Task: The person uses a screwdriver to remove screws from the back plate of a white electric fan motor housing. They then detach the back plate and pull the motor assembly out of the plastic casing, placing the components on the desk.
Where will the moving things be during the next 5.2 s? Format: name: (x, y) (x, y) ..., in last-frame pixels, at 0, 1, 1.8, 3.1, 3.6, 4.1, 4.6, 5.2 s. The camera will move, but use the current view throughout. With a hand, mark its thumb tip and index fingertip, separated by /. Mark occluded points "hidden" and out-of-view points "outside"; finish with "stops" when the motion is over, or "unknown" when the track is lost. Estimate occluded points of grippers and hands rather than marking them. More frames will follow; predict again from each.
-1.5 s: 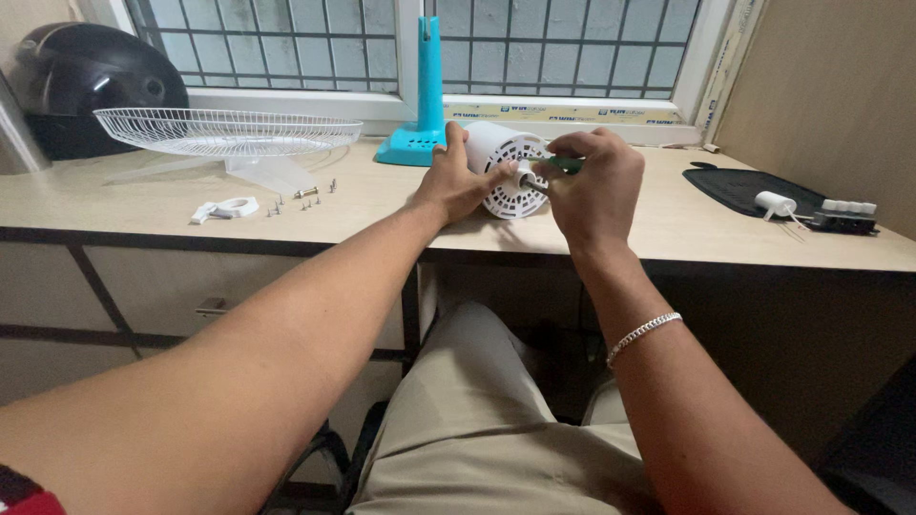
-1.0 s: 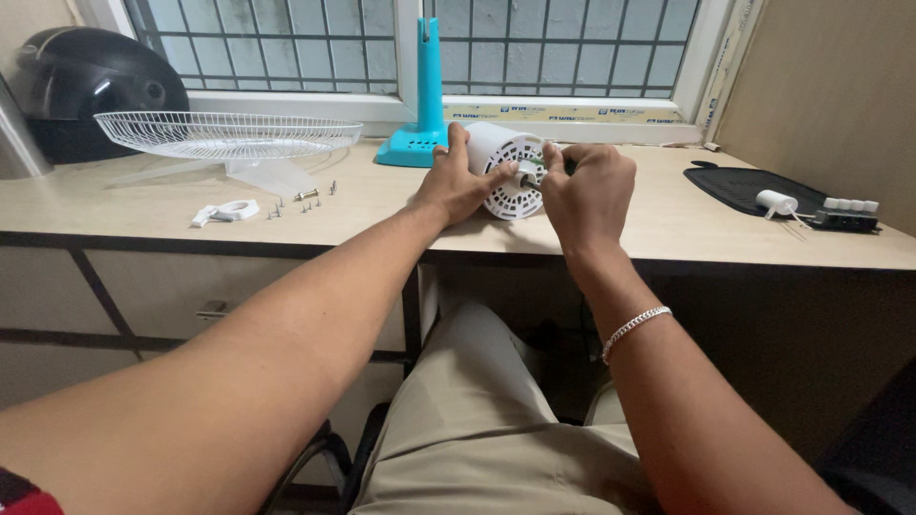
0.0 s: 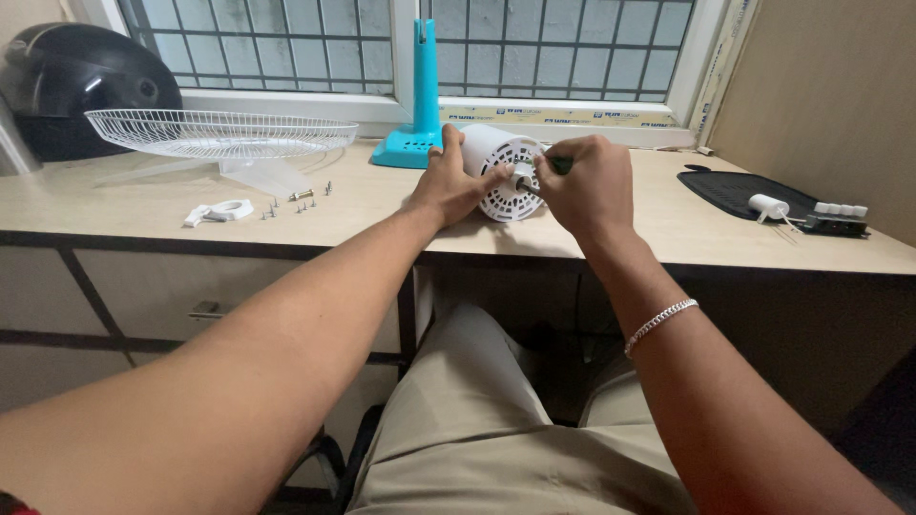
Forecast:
green-handled screwdriver: (555, 164) (539, 160) (548, 168) (546, 166) (568, 160) (593, 155) (545, 155) (534, 151)
left hand: (513, 172)/(457, 132) (511, 171)/(459, 134) (510, 173)/(458, 129) (508, 172)/(457, 134) (491, 173)/(431, 136) (501, 160)/(487, 203) (513, 183)/(529, 168) (509, 185)/(508, 200)
right hand: (537, 156)/(541, 152) (532, 154)/(541, 169) (535, 167)/(532, 158) (533, 169)/(534, 161) (572, 156)/(556, 180) (554, 165)/(567, 147) (515, 176)/(532, 148) (515, 164)/(534, 154)

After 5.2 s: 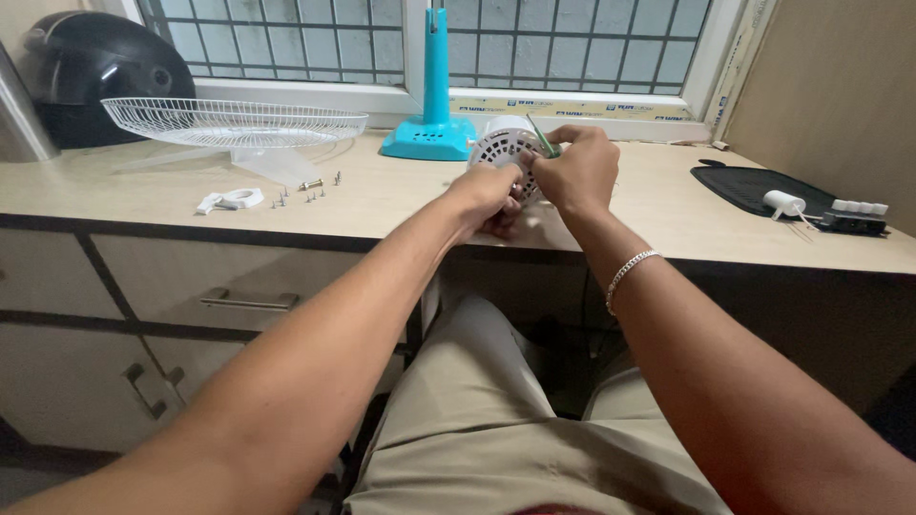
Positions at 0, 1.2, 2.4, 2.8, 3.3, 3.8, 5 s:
green-handled screwdriver: (545, 143) (570, 169) (553, 164) (554, 164) (554, 165) (551, 166) (557, 160)
left hand: (519, 177)/(518, 192) (518, 166)/(536, 186) stops
right hand: (526, 156)/(545, 146) (562, 176)/(560, 162) (544, 167)/(544, 158) (540, 165)/(543, 162) (547, 166)/(544, 162) (548, 168)/(541, 164) (540, 158)/(545, 140)

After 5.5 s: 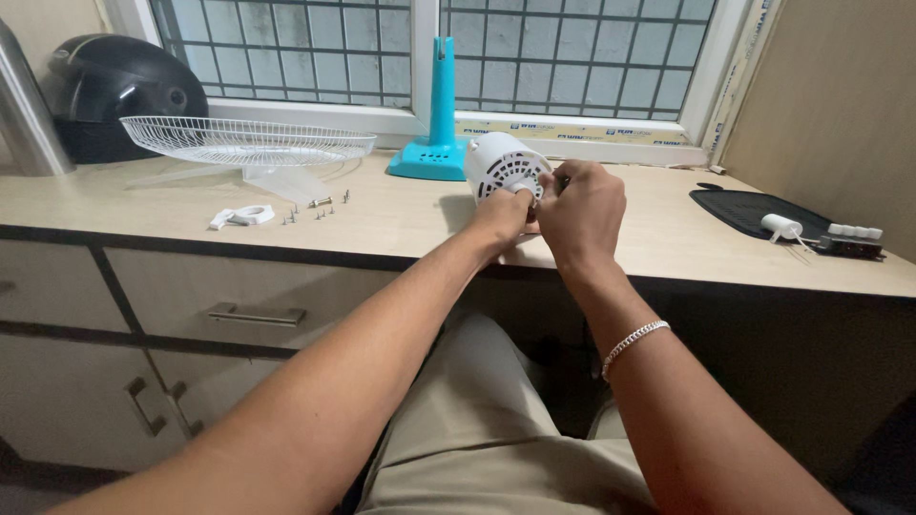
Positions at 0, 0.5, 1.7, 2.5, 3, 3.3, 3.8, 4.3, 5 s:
white fan motor housing: (507, 170) (509, 170) (508, 173) (508, 175) (515, 179) (512, 185) (532, 191) stops
green-handled screwdriver: (560, 182) (561, 187) (561, 185) (556, 191) (600, 176) (609, 161) (635, 174) (603, 172) (596, 171)
left hand: (528, 192)/(538, 209) (527, 193)/(532, 219) (527, 191)/(537, 214) (529, 192)/(539, 214) (529, 195)/(527, 224) (513, 193)/(512, 222) (502, 185)/(482, 188) (510, 177)/(506, 177) (507, 181)/(489, 179)
right hand: (545, 174)/(552, 177) (548, 168)/(567, 179) (551, 191)/(549, 175) (550, 198)/(552, 176) (613, 168)/(592, 198) (604, 159)/(590, 185) (630, 166)/(606, 198) (601, 172)/(585, 208) (595, 174)/(576, 204)

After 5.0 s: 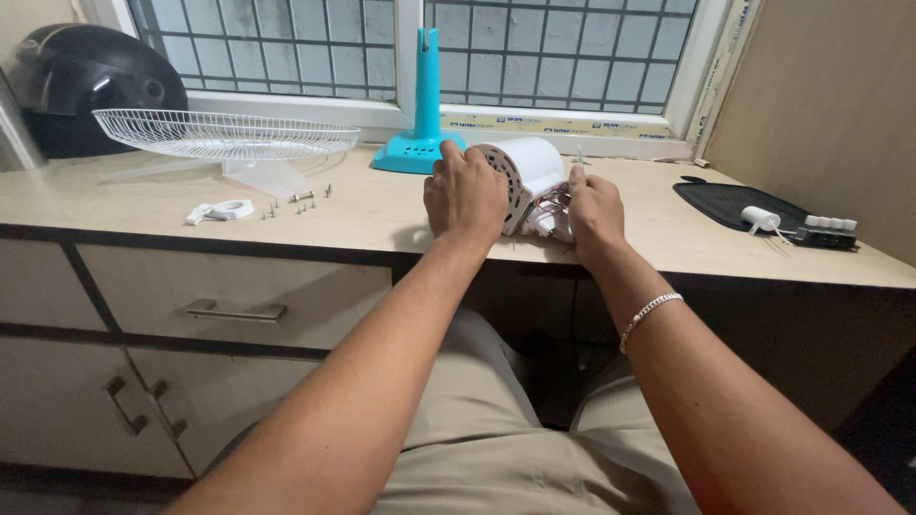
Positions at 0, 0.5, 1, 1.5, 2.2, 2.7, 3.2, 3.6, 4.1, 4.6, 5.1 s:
green-handled screwdriver: (581, 163) (580, 163) (632, 161) (584, 170) (572, 182) (569, 175) (601, 189) stops
left hand: (492, 173)/(473, 171) (487, 166)/(470, 175) (527, 185)/(530, 190) (556, 188)/(558, 214) (541, 187)/(553, 192) (539, 187)/(531, 186) (544, 179)/(557, 190) (550, 182)/(568, 189) stops
right hand: (580, 166)/(561, 196) (579, 168)/(562, 197) (628, 155)/(605, 173) (578, 178)/(562, 174) (579, 178)/(576, 196) (578, 170)/(576, 189) (574, 172)/(580, 182) (576, 170)/(578, 181) (578, 173)/(579, 182) (578, 165)/(580, 185) (577, 169)/(587, 184)

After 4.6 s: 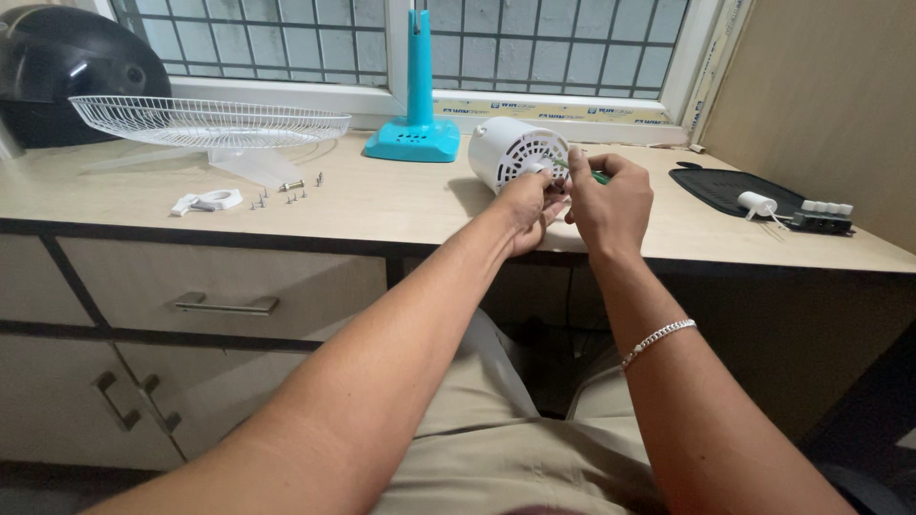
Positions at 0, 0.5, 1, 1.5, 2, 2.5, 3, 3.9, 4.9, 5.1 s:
green-handled screwdriver: (594, 175) (592, 173) (588, 167) (582, 165) (584, 169) (587, 169) (586, 170) (581, 168) (583, 175) (598, 139)
left hand: (549, 170)/(566, 177) (547, 170)/(564, 178) (548, 171)/(567, 180) (551, 171)/(567, 178) (548, 173)/(564, 179) (551, 174)/(565, 181) (551, 172)/(567, 178) (553, 173)/(569, 175) (548, 175)/(563, 182) (535, 181)/(542, 185)
right hand: (572, 149)/(573, 170) (570, 153)/(581, 169) (576, 149)/(583, 166) (572, 165)/(579, 162) (567, 159)/(575, 160) (569, 147)/(578, 160) (569, 169)/(572, 154) (573, 170)/(567, 163) (570, 175)/(574, 161) (604, 144)/(597, 162)

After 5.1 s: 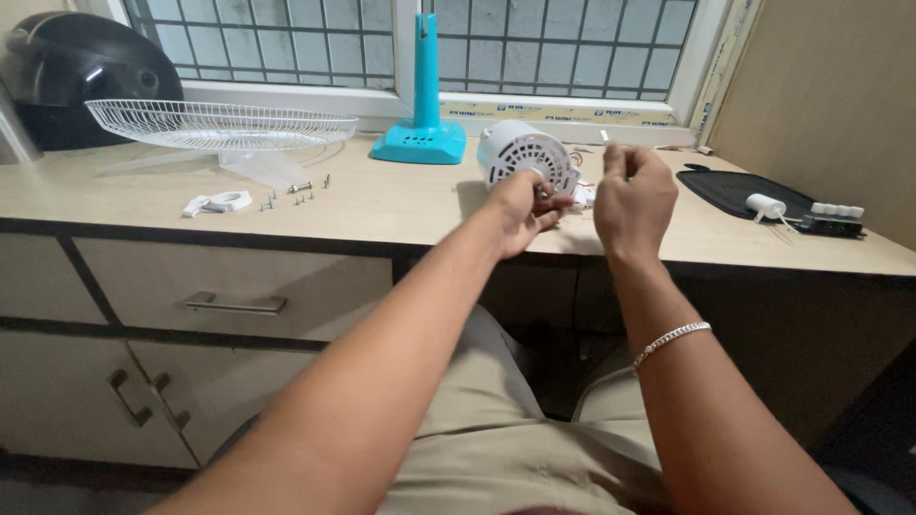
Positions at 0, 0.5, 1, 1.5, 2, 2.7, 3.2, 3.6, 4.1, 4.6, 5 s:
white fan motor housing: (525, 159) (504, 174) (505, 170) stops
green-handled screwdriver: (607, 142) (597, 165) hidden hidden hidden hidden hidden hidden hidden hidden hidden
left hand: (543, 184)/(550, 187) (457, 163)/(452, 166) (486, 158)/(482, 155) (478, 163)/(469, 155) (477, 149)/(467, 155) (474, 161)/(473, 133) (481, 153)/(471, 142) (474, 146)/(471, 148) (478, 165)/(477, 154) (478, 172)/(464, 150) (485, 154)/(459, 151)
right hand: (613, 147)/(606, 164) (584, 168)/(583, 169) (563, 148)/(555, 168) (561, 156)/(551, 173) stops

